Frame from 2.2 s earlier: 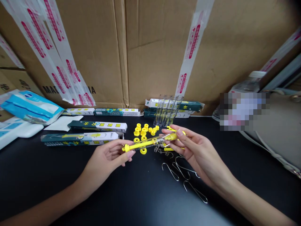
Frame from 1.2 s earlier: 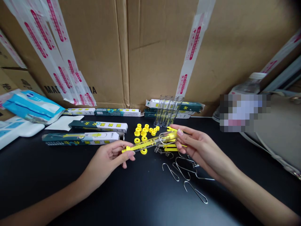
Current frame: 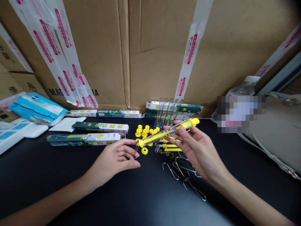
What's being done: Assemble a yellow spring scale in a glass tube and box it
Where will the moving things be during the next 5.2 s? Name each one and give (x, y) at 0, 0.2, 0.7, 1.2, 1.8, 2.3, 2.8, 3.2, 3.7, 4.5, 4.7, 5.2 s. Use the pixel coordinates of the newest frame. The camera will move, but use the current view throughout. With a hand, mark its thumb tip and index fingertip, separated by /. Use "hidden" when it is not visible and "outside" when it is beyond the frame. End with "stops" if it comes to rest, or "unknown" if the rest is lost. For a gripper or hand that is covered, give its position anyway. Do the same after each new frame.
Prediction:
yellow spring scale in clear tube: (166, 133) (170, 132) (178, 130) (183, 128) (172, 133) (175, 132) (176, 134) (180, 131) (203, 132) (296, 25) (203, 99) (184, 166)
long green and white box: (85, 139) (85, 139) (85, 139) (85, 139) (85, 139) (85, 139) (82, 140) (92, 154) (119, 161) (129, 149) (123, 135) (125, 127)
left hand: (141, 163)/(138, 145) (141, 160)/(139, 151) (140, 156)/(140, 158) (140, 155)/(138, 159) (140, 155)/(140, 155) (129, 149)/(132, 139) (120, 145)/(125, 138) (135, 152)/(138, 149) (157, 155)/(153, 149) (161, 94)/(151, 100) (121, 77)/(125, 82) (97, 94)/(106, 96)
right hand: (180, 126)/(176, 122) (183, 124)/(179, 118) (192, 117)/(186, 112) (197, 115)/(191, 112) (184, 122)/(181, 120) (189, 119)/(184, 118) (190, 120)/(184, 117) (197, 116)/(189, 114) (230, 109)/(215, 106) unknown

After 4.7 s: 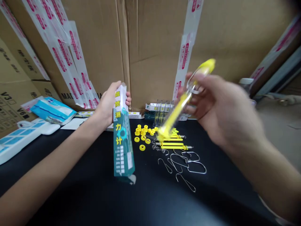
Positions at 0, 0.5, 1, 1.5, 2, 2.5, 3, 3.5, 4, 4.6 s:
yellow spring scale in clear tube: (184, 100) (169, 155) (173, 161) (175, 151) (170, 154) (171, 155) (185, 152) (189, 150) (178, 153) (176, 157)
long green and white box: (122, 132) (124, 125) (129, 131) (134, 127) (133, 130) (131, 129) (129, 128) (128, 126) (126, 124) (124, 121)
left hand: (121, 83)/(124, 87) (102, 97)/(109, 99) (143, 127)/(147, 131) (139, 127)/(127, 112) (149, 152)/(145, 124) (152, 154)/(146, 125) (152, 159)/(145, 127) (151, 159)/(141, 129) (150, 160)/(140, 130) (151, 167)/(142, 136)
right hand: (196, 76)/(192, 83) (138, 162)/(158, 148) (147, 160)/(152, 142) (159, 141)/(153, 129) (151, 147)/(145, 140) (150, 148)/(146, 137) (157, 155)/(151, 157) (162, 147)/(157, 150) (151, 148)/(155, 150) (150, 150)/(156, 156)

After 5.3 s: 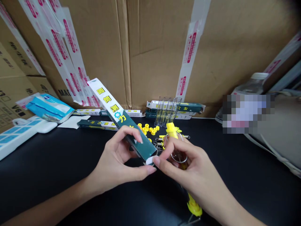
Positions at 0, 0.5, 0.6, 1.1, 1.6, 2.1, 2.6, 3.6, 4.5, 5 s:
yellow spring scale in clear tube: (182, 164) (182, 161) (182, 161) (184, 161) (183, 161) (183, 162) (183, 162) (183, 159) (179, 162) (183, 150)
long green and white box: (122, 119) (122, 121) (122, 121) (120, 121) (119, 121) (120, 122) (118, 121) (126, 126) (132, 131) (131, 127)
left hand: (157, 170)/(141, 145) (151, 160)/(138, 130) (151, 161)/(138, 134) (148, 151)/(134, 143) (146, 148)/(139, 143) (145, 148)/(140, 142) (146, 149)/(141, 145) (161, 177)/(143, 149) (155, 170)/(146, 143) (150, 166)/(139, 116)
right hand: (154, 156)/(164, 167) (153, 153)/(160, 161) (153, 151)/(158, 157) (154, 148)/(160, 155) (154, 149)/(163, 158) (157, 151)/(166, 161) (156, 151)/(166, 161) (150, 154)/(155, 153) (154, 155)/(147, 148) (160, 140)/(171, 110)

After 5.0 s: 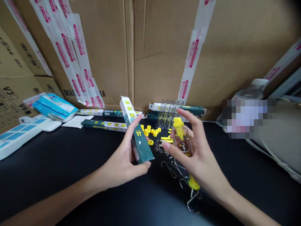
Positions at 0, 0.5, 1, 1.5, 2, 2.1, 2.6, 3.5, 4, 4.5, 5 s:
yellow spring scale in clear tube: (185, 151) (194, 159) (190, 161) (183, 161) (192, 153) (191, 152) (180, 167) (176, 176) (185, 152) (181, 131) (188, 124)
long green and white box: (135, 127) (158, 147) (157, 133) (154, 135) (141, 130) (139, 130) (127, 152) (119, 152) (110, 148) (106, 153) (106, 154)
right hand: (163, 140)/(174, 112) (169, 129)/(175, 134) (169, 130)/(176, 132) (165, 133)/(172, 133) (186, 118)/(176, 120) (182, 120)/(174, 122) (159, 139)/(160, 141) (145, 161)/(153, 142) (187, 121)/(182, 122) (206, 108)/(194, 111) (210, 107)/(204, 109)

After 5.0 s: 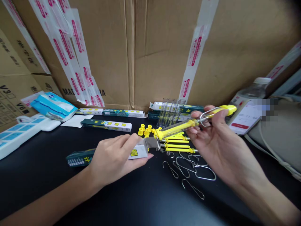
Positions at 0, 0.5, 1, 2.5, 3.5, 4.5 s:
yellow spring scale in clear tube: (191, 123) (190, 124) (188, 127) (153, 147) hidden hidden
long green and white box: (107, 154) (107, 154) (107, 153) (108, 157) (114, 155) (115, 154)
left hand: (149, 153)/(138, 143) (149, 149)/(138, 139) (148, 148)/(138, 138) (152, 156)/(141, 144) (148, 158)/(149, 149) (149, 155)/(147, 148)
right hand: (215, 106)/(209, 108) (220, 109)/(209, 111) (209, 113)/(200, 114) (157, 154)/(164, 144) (151, 157)/(150, 143) (154, 156)/(160, 148)

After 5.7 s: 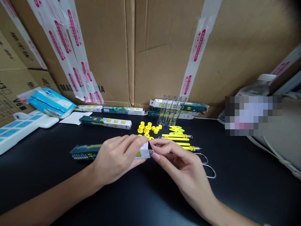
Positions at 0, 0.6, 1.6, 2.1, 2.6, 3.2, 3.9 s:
long green and white box: (111, 151) (111, 153) (124, 150) (147, 125) (151, 133) (150, 128) (150, 130)
left hand: (148, 151)/(146, 143) (149, 150)/(147, 144) (153, 160)/(154, 147) unknown
right hand: (154, 154)/(153, 158) (154, 150)/(152, 146) (156, 149)/(156, 132) (180, 125)/(181, 114) (186, 133)/(178, 123) (189, 129)/(183, 120) (189, 129)/(182, 118)

